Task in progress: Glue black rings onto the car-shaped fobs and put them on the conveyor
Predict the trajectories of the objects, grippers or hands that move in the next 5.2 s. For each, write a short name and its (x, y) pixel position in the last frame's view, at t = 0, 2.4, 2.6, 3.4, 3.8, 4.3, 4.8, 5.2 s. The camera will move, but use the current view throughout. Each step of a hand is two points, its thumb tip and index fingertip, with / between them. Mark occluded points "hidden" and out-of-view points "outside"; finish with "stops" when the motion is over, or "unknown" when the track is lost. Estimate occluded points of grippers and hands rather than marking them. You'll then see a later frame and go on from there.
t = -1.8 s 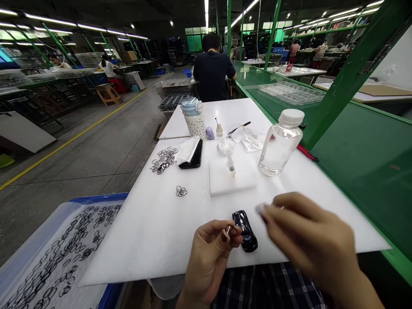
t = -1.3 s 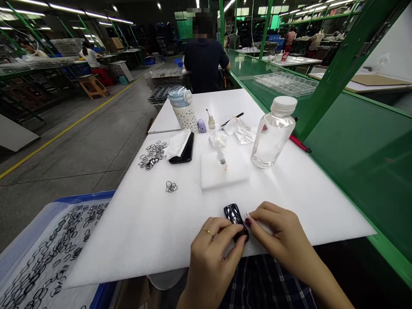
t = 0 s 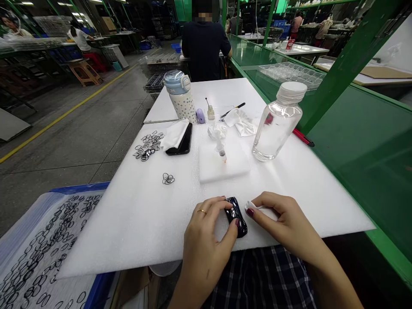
black car-shaped fob: (236, 217) outside outside outside hidden hidden hidden hidden
black car-shaped fob: hidden (334, 142) (343, 150) (237, 220) (235, 227) (235, 219) stops
white wiping tissue: (250, 206) (287, 170) stops
glue syringe: (221, 149) (221, 149) (221, 149) (218, 148) (248, 154) (291, 202) (277, 204) (279, 209)
right hand: (250, 208)/(249, 216) (332, 141)/(339, 140) (341, 150)/(354, 146) (217, 162)/(222, 158) (233, 157)/(228, 158) (375, 175)/(292, 227) (339, 182)/(279, 224) (342, 190)/(279, 228)

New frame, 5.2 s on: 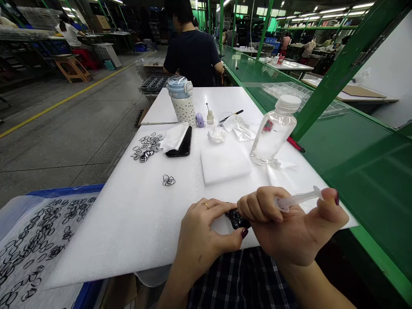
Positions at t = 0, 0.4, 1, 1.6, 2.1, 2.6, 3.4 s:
black car-shaped fob: (237, 219) (237, 219) (238, 219) (236, 225) (232, 214) (231, 212) hidden
white wiping tissue: (282, 173) (282, 173) (282, 173) (282, 173) (274, 178) (277, 180) (268, 236)
glue syringe: (283, 203) (283, 206) (282, 212) (230, 150) stops
left hand: (238, 230)/(241, 211) (239, 230)/(240, 212) (240, 231)/(240, 211) (232, 240)/(238, 210) (228, 231)/(235, 204) (230, 225)/(236, 202) (273, 216)/(250, 228)
right hand: (336, 184)/(283, 221) (339, 185)/(285, 225) (335, 202)/(282, 235) (259, 137)/(245, 144) (279, 165)/(275, 168) (281, 168)/(278, 171) (292, 227)/(290, 228)

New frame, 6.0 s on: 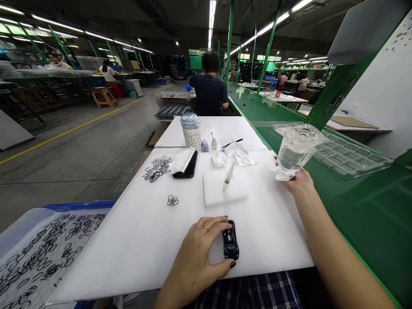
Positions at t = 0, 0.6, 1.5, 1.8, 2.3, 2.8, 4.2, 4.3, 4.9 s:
white wiping tissue: (284, 174) (285, 177) (285, 181) (285, 180) (285, 180) hidden (218, 228) (213, 232) (237, 223)
clear bottle with white cap: (296, 150) (297, 152) (298, 155) (298, 154) (298, 155) hidden (264, 163) stops
small black ring: hidden (171, 201) hidden hidden (191, 221) (219, 227) hidden hidden (212, 234)
left hand: (226, 259)/(233, 229) (170, 203)/(172, 199) (179, 218)/(185, 212) (178, 229)/(194, 224) (190, 221)/(194, 222) (220, 223)/(220, 221) (214, 234)/(215, 228) stops

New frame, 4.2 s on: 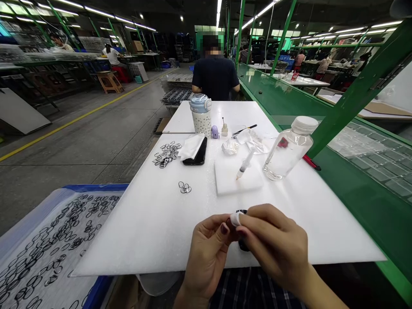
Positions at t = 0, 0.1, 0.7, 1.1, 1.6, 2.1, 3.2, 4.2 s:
white wiping tissue: (236, 219) (230, 223) (256, 215) (257, 220) (256, 220) (256, 222) (255, 237) (268, 215)
small black ring: hidden hidden (228, 225) (237, 226) hidden hidden hidden hidden
left hand: (231, 225)/(231, 219) (232, 227)/(231, 220) (231, 226)/(230, 220) (235, 227)/(234, 220) (247, 239)/(252, 229) (242, 233)/(246, 217) (251, 247)/(251, 216) (243, 231)/(249, 214)
right hand: (245, 229)/(235, 224) (244, 235)/(232, 226) (264, 227)/(254, 223) (266, 229)/(256, 226) (260, 224)/(251, 225) (257, 229)/(253, 224) (264, 245)/(257, 236) (276, 224)/(268, 216)

